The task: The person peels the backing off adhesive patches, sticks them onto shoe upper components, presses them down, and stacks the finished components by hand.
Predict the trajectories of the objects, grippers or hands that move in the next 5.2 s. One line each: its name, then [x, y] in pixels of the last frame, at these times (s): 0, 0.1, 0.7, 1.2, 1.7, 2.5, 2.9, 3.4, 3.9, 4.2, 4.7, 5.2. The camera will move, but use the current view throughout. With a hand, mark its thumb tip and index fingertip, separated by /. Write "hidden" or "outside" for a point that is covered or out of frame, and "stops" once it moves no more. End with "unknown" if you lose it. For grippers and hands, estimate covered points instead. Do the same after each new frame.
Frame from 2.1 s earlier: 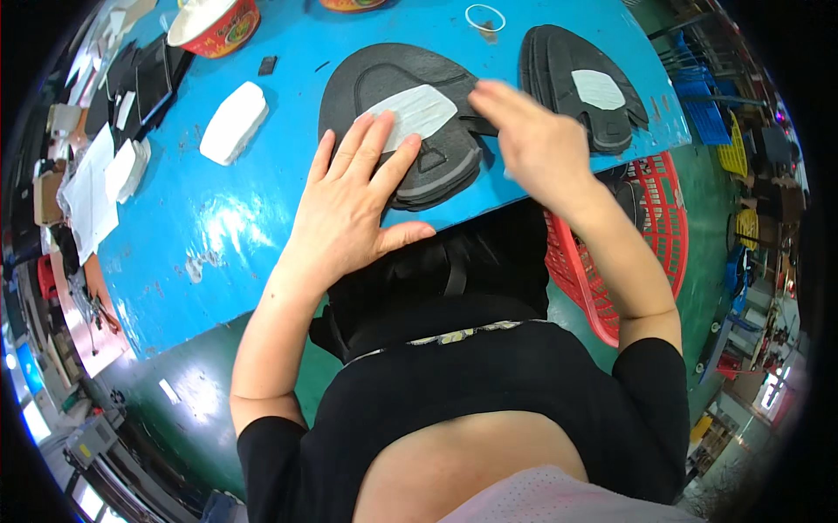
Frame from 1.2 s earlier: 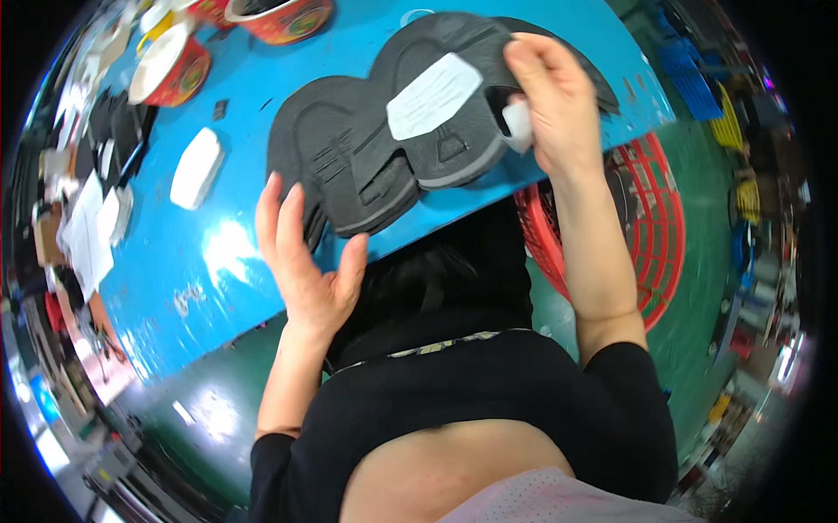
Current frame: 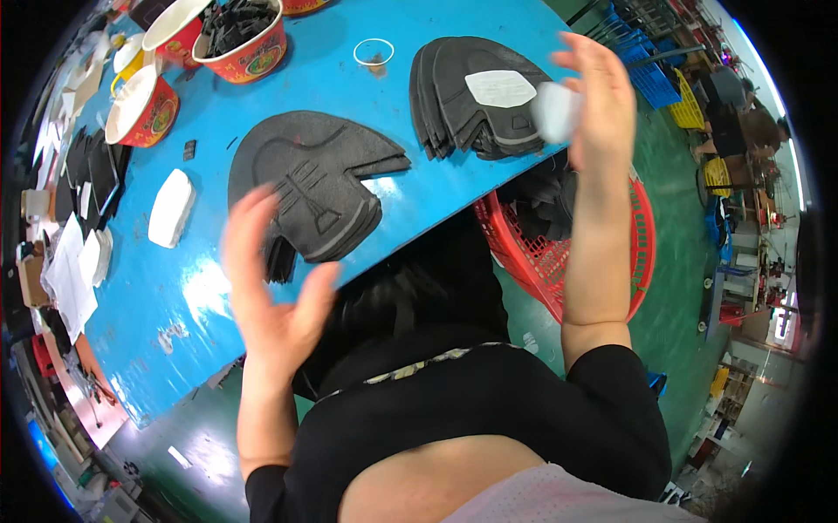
white adhesive patch: [555, 112] [451, 144] [294, 209] [299, 212] [338, 169] [348, 159] [330, 167] [324, 161] [392, 153] [322, 130] [259, 139] [327, 207]
clear backing film: hidden hidden hidden hidden hidden hidden hidden hidden [198, 248] [255, 242] hidden hidden
left hand: [334, 258]/[264, 196] [432, 232]/[368, 133] [255, 223]/[252, 222] [264, 224]/[260, 222] [354, 212]/[322, 173] [328, 187]/[331, 173] [295, 191]/[301, 180] [306, 203]/[304, 190] [174, 265]/[169, 240] [220, 256]/[234, 254] [284, 175]/[265, 166] [304, 242]/[302, 239]
right hand: [570, 48]/[562, 42] [474, 34]/[442, 36] [319, 166]/[323, 132] [320, 163]/[327, 143] [334, 166]/[357, 137] [350, 163]/[364, 145] [337, 169]/[350, 146] [308, 205]/[325, 161] [423, 121]/[367, 76] [352, 78]/[292, 74] [332, 74]/[262, 113] [317, 138]/[316, 158]

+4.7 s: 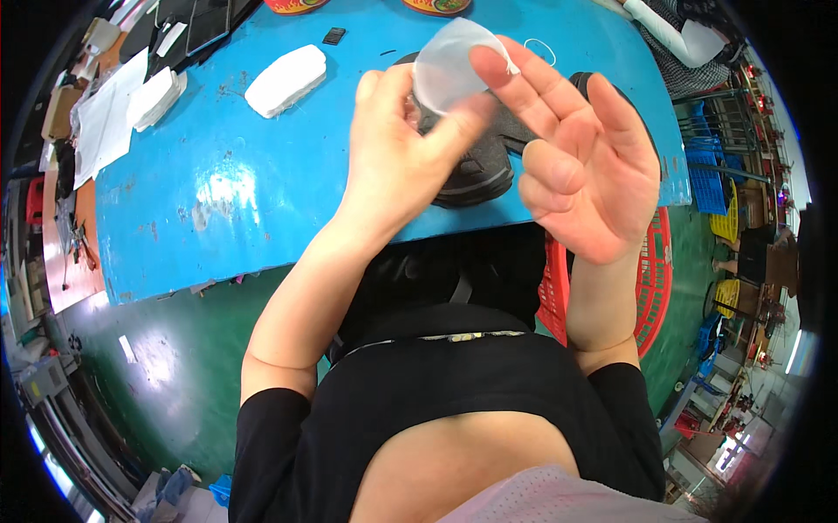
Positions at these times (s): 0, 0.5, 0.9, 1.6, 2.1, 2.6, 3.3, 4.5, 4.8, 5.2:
black shoe upper: [469, 150] [469, 150] [469, 150] [469, 150] [469, 150] [469, 150] [446, 127] [621, 128] stops
white adhesive patch: [458, 65] [479, 158] [467, 162] [453, 130] [450, 131] [464, 119] [441, 134] [625, 127] stops
left hand: [469, 109]/[440, 91] [459, 178]/[454, 174] [430, 173]/[416, 185] [422, 120]/[397, 126] [424, 144]/[434, 113] [354, 141]/[357, 120] [341, 178]/[345, 171] outside [334, 8]/outside [279, 86]/[277, 84]
right hand: [602, 74]/[499, 48] [519, 98]/[484, 111] [503, 135]/[501, 134] [478, 108]/[490, 109] [461, 152]/[468, 90] [387, 199]/[377, 116] [493, 124]/[516, 109] [656, 146]/[662, 134] [630, 158]/[632, 145] [573, 161]/[577, 146]

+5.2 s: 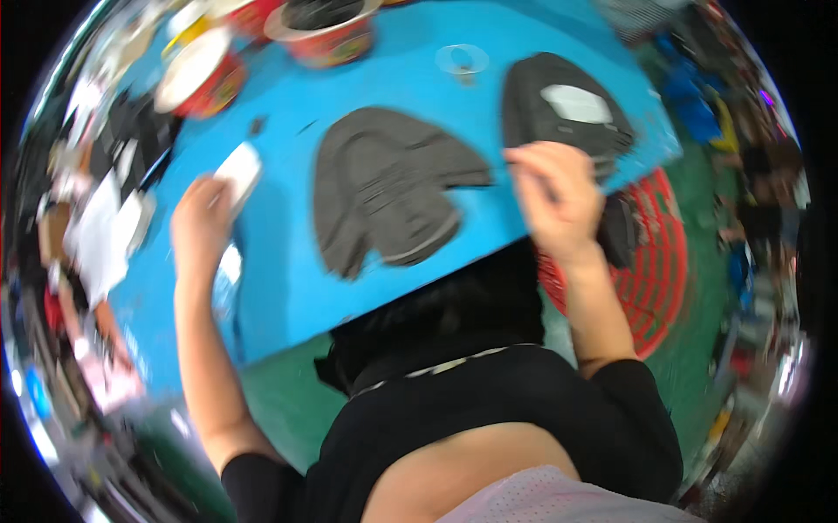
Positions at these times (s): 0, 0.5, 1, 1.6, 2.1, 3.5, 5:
white adhesive patch: hidden [229, 180] [213, 178] [333, 233] [362, 240] [421, 190] [426, 245]
left hand: [223, 191]/[222, 187] [213, 190]/[212, 192] [200, 187]/[199, 186] [313, 238]/[309, 222] [370, 277]/[354, 244] [247, 255]/[240, 248] [365, 221]/[372, 209]
right hand: [518, 171]/[515, 156] [485, 189]/[483, 177] [492, 169]/[485, 156] [359, 214]/[358, 194] [364, 267]/[386, 232] [470, 181]/[472, 143] [413, 199]/[409, 185]

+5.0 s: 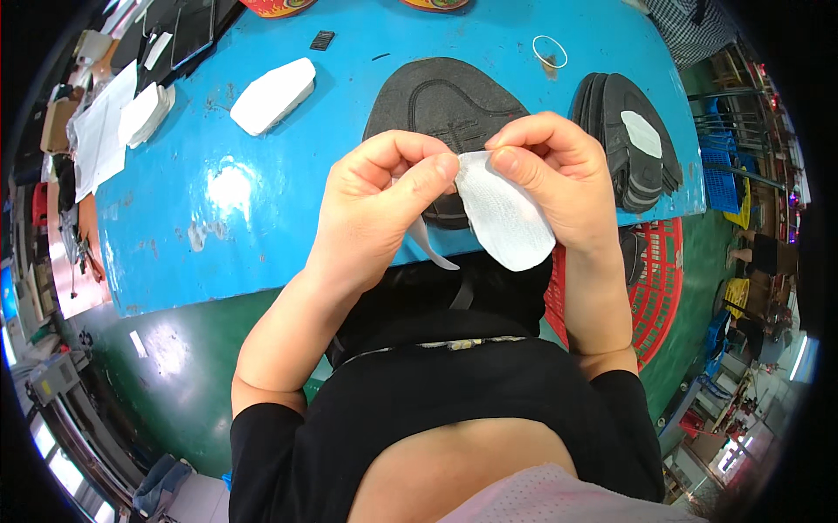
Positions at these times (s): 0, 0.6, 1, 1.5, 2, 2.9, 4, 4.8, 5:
black shoe upper: [448, 131] [448, 131] [448, 131] [448, 131] [448, 131] [456, 135] [627, 113] [639, 134] [639, 134]
white adhesive patch: [504, 209] [470, 161] [474, 175] [471, 147] [456, 141] [459, 135] [631, 110] [644, 133] [644, 133]
white adhesive patch: [429, 246] [414, 239] hidden hidden hidden hidden [351, 271] [464, 198] [439, 212]
left hand: [445, 164]/[451, 155] [421, 156]/[413, 146] [422, 189]/[416, 188] [423, 171]/[416, 168] [408, 150]/[415, 131] [416, 173]/[422, 142] [318, 184]/[372, 149] [469, 188]/[472, 118] [440, 216]/[448, 150]
right hand: [501, 159]/[498, 145] [517, 162]/[506, 135] [519, 177]/[521, 132] [516, 149]/[503, 131] [519, 135]/[513, 108] [505, 125]/[531, 103] [671, 109]/[668, 99] [489, 194]/[481, 164] [480, 194]/[475, 179]

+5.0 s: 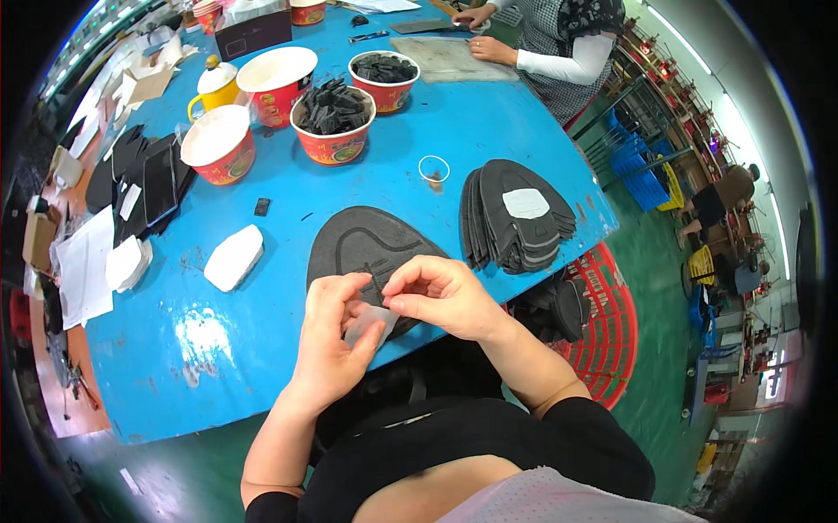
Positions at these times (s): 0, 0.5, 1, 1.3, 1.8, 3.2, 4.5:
white adhesive patch: [371, 324] [379, 292] [383, 279] [389, 289] [398, 275] [405, 301] [407, 301]
left hand: [374, 327]/[364, 277] [373, 299]/[354, 244] [379, 308]/[357, 268] [393, 304]/[377, 274] [391, 302]/[385, 276] [352, 291]/[356, 286] [369, 312]/[358, 324]
right hand: [396, 302]/[389, 293] [394, 268]/[390, 253] [396, 272]/[401, 253] [388, 275]/[397, 256] [392, 272]/[400, 256] [402, 286]/[411, 292] [413, 283]/[419, 253]

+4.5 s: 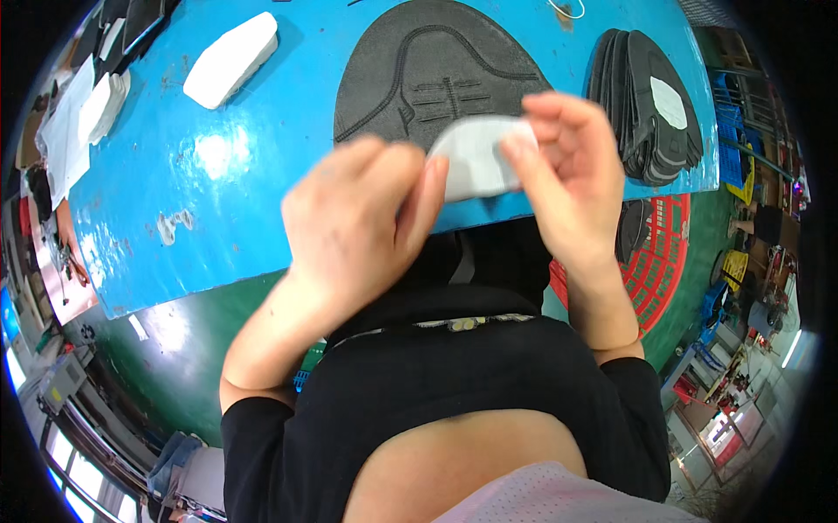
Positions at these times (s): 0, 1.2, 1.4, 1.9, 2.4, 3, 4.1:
black shoe upper: [443, 97] [443, 97] [443, 97] [443, 97] [452, 104] [698, 115] [677, 122]
white adhesive patch: [481, 156] [428, 90] [428, 90] [428, 90] [432, 104] [695, 111] [684, 124]
left hand: [431, 163]/[410, 177] [328, 131]/[327, 95] [341, 156]/[339, 121] [404, 165]/[403, 114] outside unknown
right hand: [511, 140]/[532, 101] [391, 208]/[386, 105] [429, 158]/[447, 60] [490, 88]/[535, 58] [488, 98]/[518, 76] [732, 134]/[735, 123] [587, 127]/[588, 109]

